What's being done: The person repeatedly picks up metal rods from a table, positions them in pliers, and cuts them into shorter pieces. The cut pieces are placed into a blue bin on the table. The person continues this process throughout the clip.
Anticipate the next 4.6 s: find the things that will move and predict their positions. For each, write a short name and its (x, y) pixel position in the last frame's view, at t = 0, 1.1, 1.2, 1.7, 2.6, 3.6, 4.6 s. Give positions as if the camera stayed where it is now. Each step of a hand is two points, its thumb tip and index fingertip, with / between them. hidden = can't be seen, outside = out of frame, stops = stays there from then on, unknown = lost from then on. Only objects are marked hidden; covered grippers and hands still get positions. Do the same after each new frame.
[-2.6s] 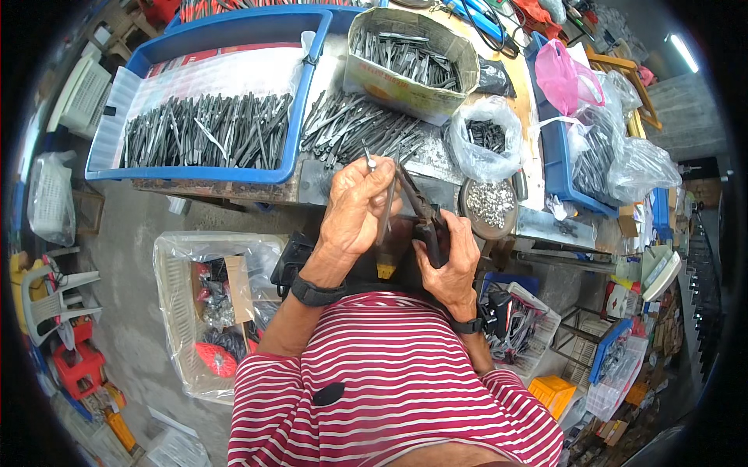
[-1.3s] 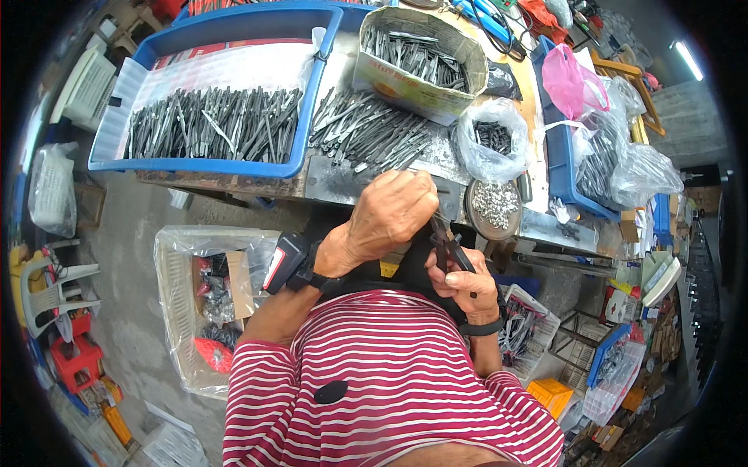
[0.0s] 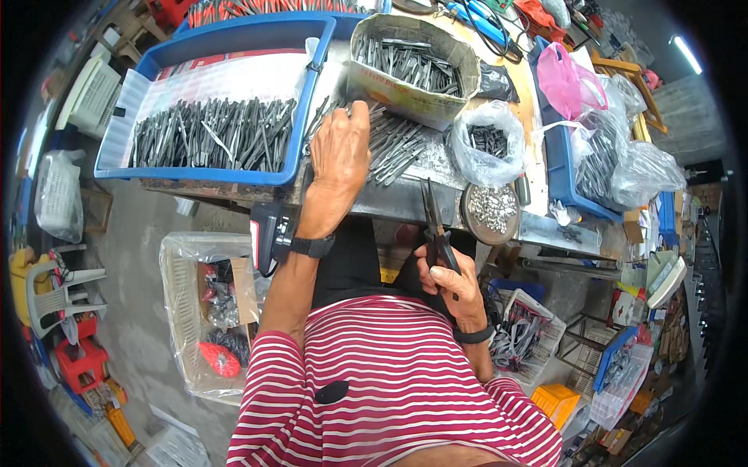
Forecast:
bunch of thin metal rods: hidden (384, 178) (384, 178) (378, 184) (380, 195) (418, 181) (351, 112)
left hand: (350, 134)/(353, 118) (393, 179)/(398, 173) (393, 180)/(398, 175) (388, 183)/(395, 175) (392, 190)/(392, 182) (407, 189)/(408, 178) (350, 133)/(352, 121)
right hand: (435, 271)/(420, 252) (421, 261)/(427, 237) (421, 260)/(428, 236) (419, 256)/(440, 225) (417, 254)/(435, 223) (450, 280)/(423, 263) (442, 273)/(418, 255)

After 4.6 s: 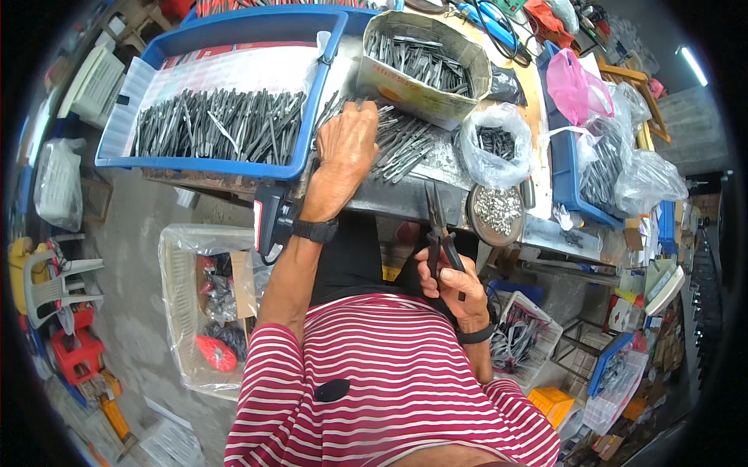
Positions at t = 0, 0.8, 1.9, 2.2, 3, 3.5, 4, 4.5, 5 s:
black-handled long-nose pliers: (439, 233) (439, 225) (444, 221) (441, 220) (437, 218) (432, 219) (435, 220) (434, 220) (425, 226)
bunch of thin metal rods: (360, 107) (375, 135) (379, 166) (378, 172) (376, 174) (374, 177) (376, 183) (376, 181) (369, 176)
left hand: (358, 129)/(361, 117) (377, 133)/(382, 119) (394, 166)/(394, 153) (392, 173)/(395, 166) (389, 175)/(391, 171) (388, 180)/(389, 173) (390, 186)/(392, 179) (388, 183)/(390, 178) (384, 177)/(383, 173)
right hand: (447, 273)/(422, 254) (446, 262)/(423, 244) (436, 253)/(427, 237) (429, 254)/(426, 237) (421, 252)/(424, 237) (420, 252)/(422, 237) (421, 249)/(422, 240) (421, 251)/(422, 242) (408, 257)/(425, 228)

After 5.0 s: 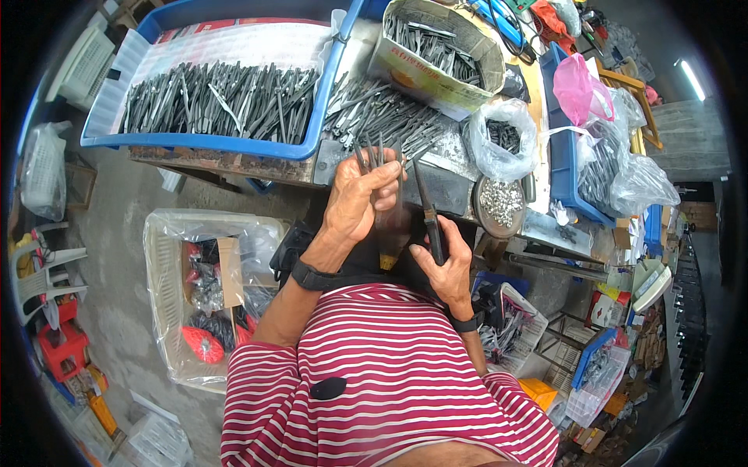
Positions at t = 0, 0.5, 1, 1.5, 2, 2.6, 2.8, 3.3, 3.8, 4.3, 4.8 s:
black-handled long-nose pliers: (430, 215) (425, 216) (425, 216) (427, 218) (446, 235) (456, 245) (455, 241) (445, 246) (442, 249) (444, 244) (457, 236)
bunch of thin metal rods: (379, 161) (376, 161) (377, 161) (384, 169) (429, 193) (448, 199) (390, 197) (249, 73) hidden hidden hidden
left hand: (395, 163)/(393, 159) (393, 162)/(391, 158) (394, 164)/(393, 160) (404, 167)/(400, 164) (417, 195)/(429, 177) (445, 208)/(440, 194) (412, 198)/(415, 189) (270, 58)/(272, 51) (258, 84)/(251, 63) (366, 90)/(384, 74) (364, 91)/(369, 84)
right hand: (413, 246)/(430, 217) (417, 242)/(438, 211) (418, 240)/(441, 211) (412, 250)/(427, 222) (445, 273)/(431, 250) (471, 273)/(439, 258) (462, 269)/(437, 253) (448, 276)/(427, 256) (445, 280)/(426, 265) (443, 283)/(428, 258) (451, 273)/(437, 250)

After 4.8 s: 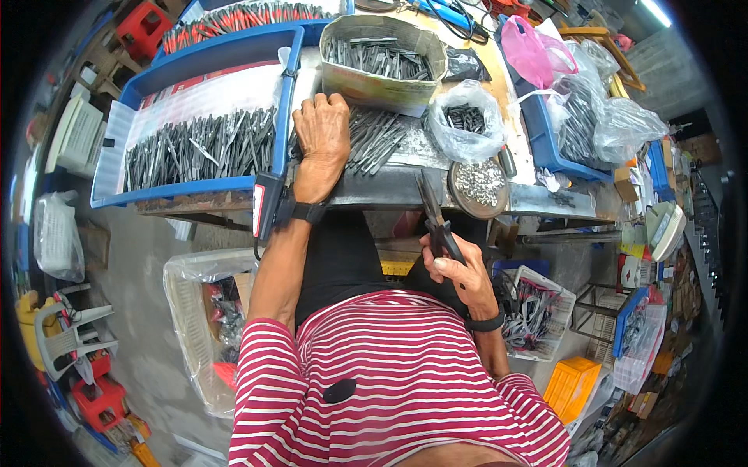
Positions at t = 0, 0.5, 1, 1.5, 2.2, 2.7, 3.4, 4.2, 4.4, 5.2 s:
black-handled long-nose pliers: (438, 225) (435, 214) (430, 212) (432, 216) (432, 227) (456, 240) (442, 234) (447, 210) (441, 205) (438, 215)
bunch of thin metal rods: hidden (343, 100) (394, 157) (402, 177) (406, 172) hidden hidden (383, 117) (392, 141) (401, 179)
left hand: (328, 113)/(330, 105) (332, 112)/(337, 96) (395, 155)/(396, 148) (394, 169)/(399, 166) (409, 179)/(403, 171) (426, 207)/(431, 190) (369, 131)/(372, 118) (379, 123)/(375, 115) (401, 138)/(406, 136) (406, 165)/(405, 164)
right hand: (438, 261)/(424, 244) (430, 251)/(423, 231) (416, 240)/(436, 207) (427, 237)/(450, 206) (420, 259)/(429, 239) (474, 275)/(444, 269) (444, 264)/(429, 256) (430, 245)/(434, 224) (423, 236)/(443, 206) (428, 241)/(448, 212)

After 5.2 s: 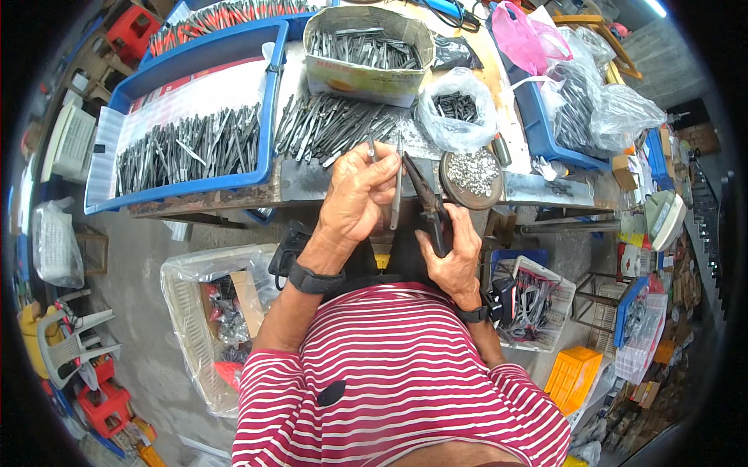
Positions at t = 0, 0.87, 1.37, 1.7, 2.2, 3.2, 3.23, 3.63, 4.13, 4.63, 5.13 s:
black-handled long-nose pliers: (430, 207) (441, 219) (441, 221) (443, 221) (442, 204) (429, 208) (429, 208) (427, 218) (435, 233) (433, 222) (436, 222)
bunch of thin metal rods: (389, 172) (370, 116) (372, 122) (373, 126) (375, 133) (384, 173) (384, 173) (392, 164) (420, 188) (378, 111) (370, 111)
left hand: (395, 157)/(393, 155) (362, 121)/(363, 127) (371, 115)/(363, 113) (366, 116)/(361, 112) (384, 135)/(385, 131) (384, 162)/(387, 158) (385, 163)/(387, 158) (398, 168)/(392, 163) (408, 195)/(411, 172) (369, 118)/(361, 116) (380, 129)/(370, 120)
right hand: (421, 234)/(441, 204) (441, 254)/(427, 238) (436, 253)/(427, 239) (437, 252)/(426, 239) (424, 238)/(433, 214) (424, 228)/(445, 198) (425, 228)/(445, 199) (415, 254)/(421, 231) (448, 264)/(423, 254) (437, 254)/(419, 242) (436, 252)/(421, 242)

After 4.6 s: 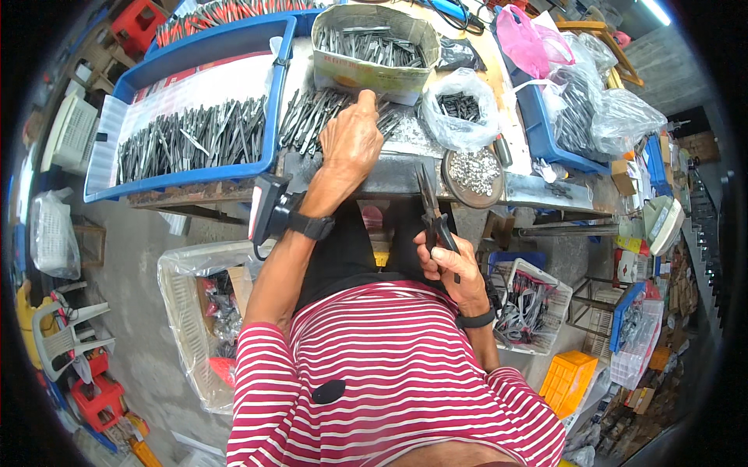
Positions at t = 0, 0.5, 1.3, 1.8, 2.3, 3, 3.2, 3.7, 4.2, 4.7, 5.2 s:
black-handled long-nose pliers: (435, 219) (437, 219) (441, 203) (433, 204) (430, 206) (440, 229) (434, 222) (439, 219) (441, 213) (443, 206) (425, 203)
bunch of thin metal rods: (382, 107) (375, 108) (361, 109) (382, 157) (385, 164) (427, 203) (411, 174) (383, 108) (377, 111) (371, 114) (376, 159)
left hand: (373, 114)/(365, 112) (383, 126)/(374, 117) (377, 118)/(376, 110) (395, 149)/(395, 148) (396, 155)/(390, 154) (405, 197)/(420, 174) (409, 175)/(408, 157) (379, 120)/(369, 118) (380, 137)/(378, 127) (386, 122)/(381, 115) (388, 155)/(390, 152)
right hand: (438, 251)/(420, 239) (437, 248)/(422, 239) (431, 238)/(427, 219) (418, 231)/(442, 198) (421, 231)/(443, 201) (447, 265)/(425, 249) (443, 257)/(421, 243) (440, 249)/(425, 238) unknown

